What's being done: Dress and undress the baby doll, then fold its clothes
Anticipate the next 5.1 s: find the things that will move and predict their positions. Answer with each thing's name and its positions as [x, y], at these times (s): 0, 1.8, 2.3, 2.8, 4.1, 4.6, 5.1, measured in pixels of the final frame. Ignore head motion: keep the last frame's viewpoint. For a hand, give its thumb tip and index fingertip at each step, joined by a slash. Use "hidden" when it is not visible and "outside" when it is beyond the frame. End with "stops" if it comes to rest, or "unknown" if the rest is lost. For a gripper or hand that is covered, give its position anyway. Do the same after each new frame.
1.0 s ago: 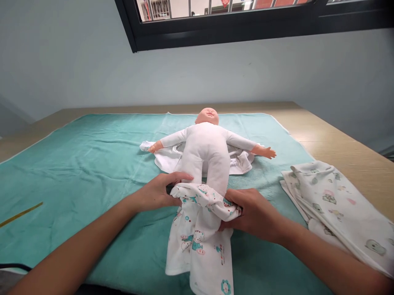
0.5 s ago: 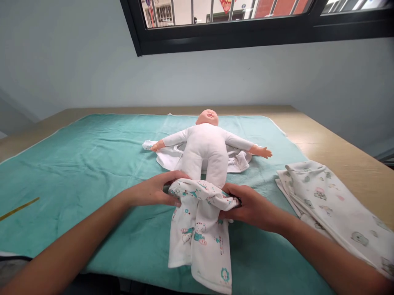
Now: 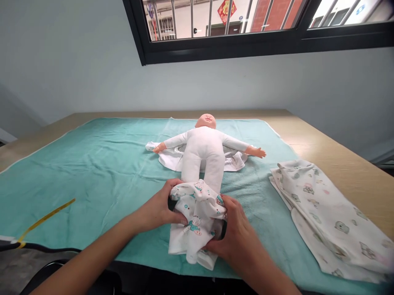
white baby pants with teal print: [197, 217] [199, 244] [202, 275] outside [211, 64] [215, 14] outside
left hand: [187, 223]/[184, 185] [182, 247]/[183, 232] outside/[171, 290] unknown
right hand: [206, 238]/[216, 198] [216, 250]/[226, 257] unknown

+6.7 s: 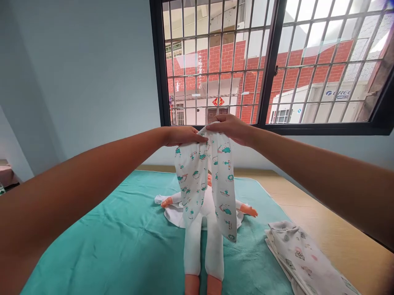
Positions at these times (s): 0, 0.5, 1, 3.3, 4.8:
white baby pants with teal print: [202, 168] [203, 172] [205, 180] [210, 197] [202, 239]
left hand: [207, 145]/[207, 148] [203, 137]/[203, 132] [203, 138]/[206, 133] unknown
right hand: [206, 129]/[217, 129] [202, 137]/[209, 135] [194, 148]/[199, 142] [211, 163]/[209, 163] [217, 252]/[209, 240]

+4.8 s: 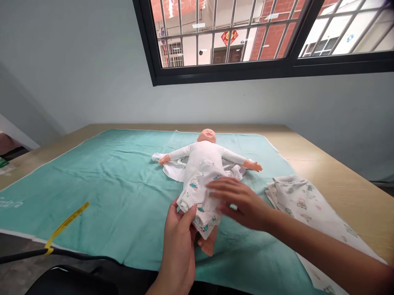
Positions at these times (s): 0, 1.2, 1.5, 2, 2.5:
white baby pants with teal print: [200, 197] [107, 189] [109, 189] [110, 187] [113, 192]
left hand: [199, 202]/[188, 192] [91, 199]/[79, 199] [95, 199]/[92, 188] [127, 201]/[124, 190] [145, 200]/[149, 190]
right hand: [217, 206]/[209, 195] [112, 167]/[120, 168] [113, 173]/[111, 171] [114, 181]/[113, 174] [150, 156]/[148, 148]

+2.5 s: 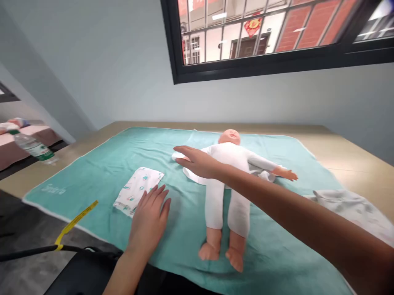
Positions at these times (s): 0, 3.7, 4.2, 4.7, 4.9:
baby doll with white cloth body: [229, 159] [123, 149] stops
left hand: [169, 202]/[172, 193] [72, 191]/[93, 185] unknown

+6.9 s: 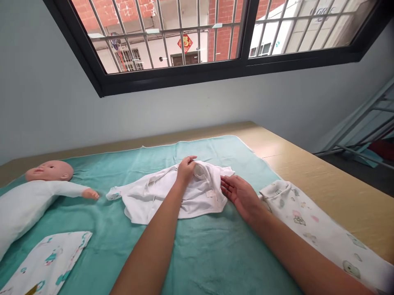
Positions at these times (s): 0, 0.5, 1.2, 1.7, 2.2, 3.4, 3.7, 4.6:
white baby shirt with teal print: [188, 195] [189, 194] [188, 194] [183, 189] [182, 190] [186, 190] [177, 186] [169, 188]
left hand: [194, 164]/[197, 158] [191, 167]/[196, 162] [183, 161]/[187, 157] [183, 155]/[184, 155] [189, 166]/[184, 153] [183, 169]/[183, 161] [179, 217]/[180, 212] [174, 219]/[176, 220]
right hand: [224, 177]/[226, 180] [212, 195]/[213, 187] [219, 191]/[210, 188] [200, 214]/[185, 209] [216, 209]/[211, 208] [215, 204]/[207, 187] [207, 209]/[194, 202] [199, 208]/[192, 206]

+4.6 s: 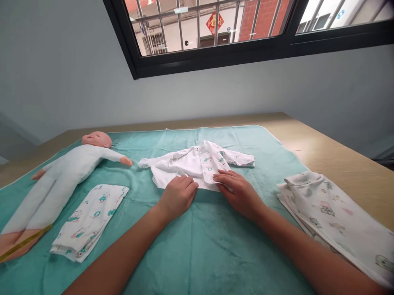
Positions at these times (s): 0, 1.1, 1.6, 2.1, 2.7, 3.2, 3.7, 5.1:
white baby shirt with teal print: [192, 165] [193, 170] [192, 170] [192, 171] [194, 174] [195, 177] [195, 169] [203, 172]
left hand: [196, 189]/[197, 191] [224, 160]/[220, 150] [225, 162]/[217, 150] [226, 164]/[222, 155] [257, 187]/[246, 168] [284, 209]/[278, 179] unknown
right hand: [220, 184]/[212, 181] [240, 166]/[240, 160] [245, 157]/[250, 160] [250, 146]/[248, 146] [220, 144]/[219, 140] [206, 143]/[206, 143] [207, 141]/[203, 143] [193, 148]/[191, 147]

